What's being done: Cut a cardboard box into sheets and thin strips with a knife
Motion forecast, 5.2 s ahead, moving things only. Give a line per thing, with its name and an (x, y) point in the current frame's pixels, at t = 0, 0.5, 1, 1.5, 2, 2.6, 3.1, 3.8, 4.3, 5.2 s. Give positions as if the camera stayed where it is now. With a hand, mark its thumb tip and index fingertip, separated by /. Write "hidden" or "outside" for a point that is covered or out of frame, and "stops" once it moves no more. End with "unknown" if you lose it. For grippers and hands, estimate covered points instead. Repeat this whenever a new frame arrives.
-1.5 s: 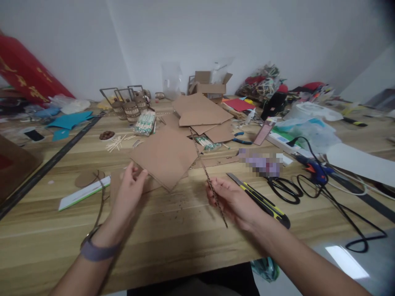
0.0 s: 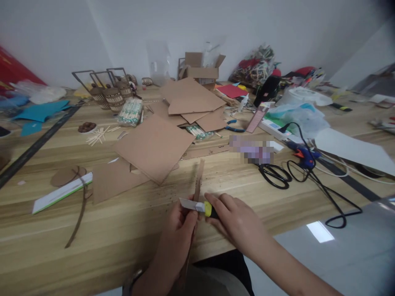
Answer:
long thin cardboard strip: (194, 215) (193, 217) (192, 215) (193, 218) (189, 215) (190, 217) (189, 215) (188, 215) (183, 213) (181, 215)
yellow and black utility knife: (211, 210) (211, 213) (218, 208) (213, 214) (226, 203) (211, 212) (214, 209) (207, 211) (208, 208) (210, 203)
left hand: (201, 207)/(197, 201) (197, 211)/(194, 201) (196, 212)/(197, 203) (194, 216)/(196, 204) (190, 218)/(193, 202) (189, 218)/(192, 203) (187, 215)/(194, 206) (189, 211)/(191, 200) stops
right hand: (209, 215)/(206, 196) (206, 222)/(206, 200) (213, 218)/(212, 193) (208, 225)/(207, 199) (218, 212)/(217, 190) (206, 223)/(207, 198) (208, 221)/(209, 194) (201, 221)/(202, 197) (201, 217)/(203, 194) (202, 212)/(204, 191)

